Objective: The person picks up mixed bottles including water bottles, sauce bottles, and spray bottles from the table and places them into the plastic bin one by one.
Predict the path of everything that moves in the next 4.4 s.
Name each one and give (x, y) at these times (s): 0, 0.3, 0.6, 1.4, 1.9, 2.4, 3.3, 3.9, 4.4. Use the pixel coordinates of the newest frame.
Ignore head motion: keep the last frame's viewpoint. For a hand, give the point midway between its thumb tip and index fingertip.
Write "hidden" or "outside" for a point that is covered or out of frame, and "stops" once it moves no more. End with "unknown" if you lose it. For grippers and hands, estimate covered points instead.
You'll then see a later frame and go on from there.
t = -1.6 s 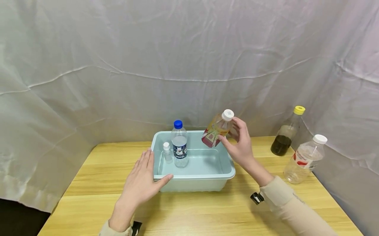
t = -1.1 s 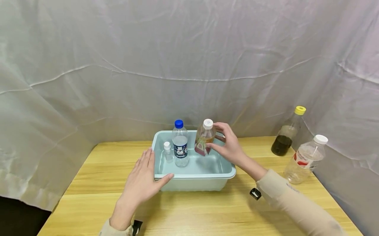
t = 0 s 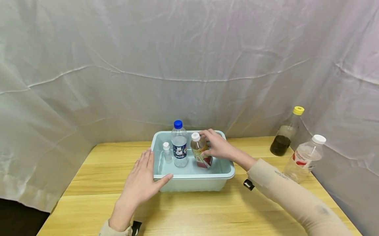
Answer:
right hand: (201, 143) (201, 143) (202, 143) (204, 139) (215, 135) (230, 137) (281, 143) (321, 147) (318, 151)

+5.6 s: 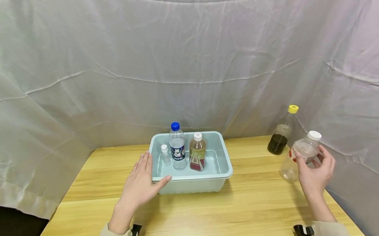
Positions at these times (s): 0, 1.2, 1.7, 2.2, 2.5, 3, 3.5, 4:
clear water bottle with red label and white cap: (299, 157) (276, 137) (265, 134) (253, 133) (242, 135) (226, 139) (210, 145) hidden
right hand: (309, 149) (288, 135) (278, 133) (266, 131) (255, 132) (237, 135) (221, 140) unknown

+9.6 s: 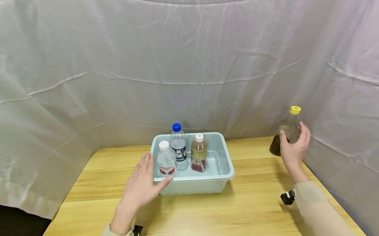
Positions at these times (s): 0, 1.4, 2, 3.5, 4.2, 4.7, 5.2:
dark sauce bottle with yellow cap: (285, 132) (284, 131) (285, 132) (285, 130) (273, 124) (260, 123) (244, 127)
right hand: (291, 126) (290, 126) (290, 126) (294, 128) (283, 121) (269, 122) (255, 127)

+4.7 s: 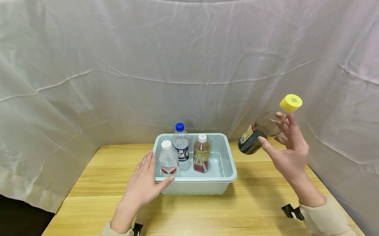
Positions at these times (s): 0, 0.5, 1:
dark sauce bottle with yellow cap: (266, 127) (250, 130) hidden
right hand: (275, 125) (260, 129) unknown

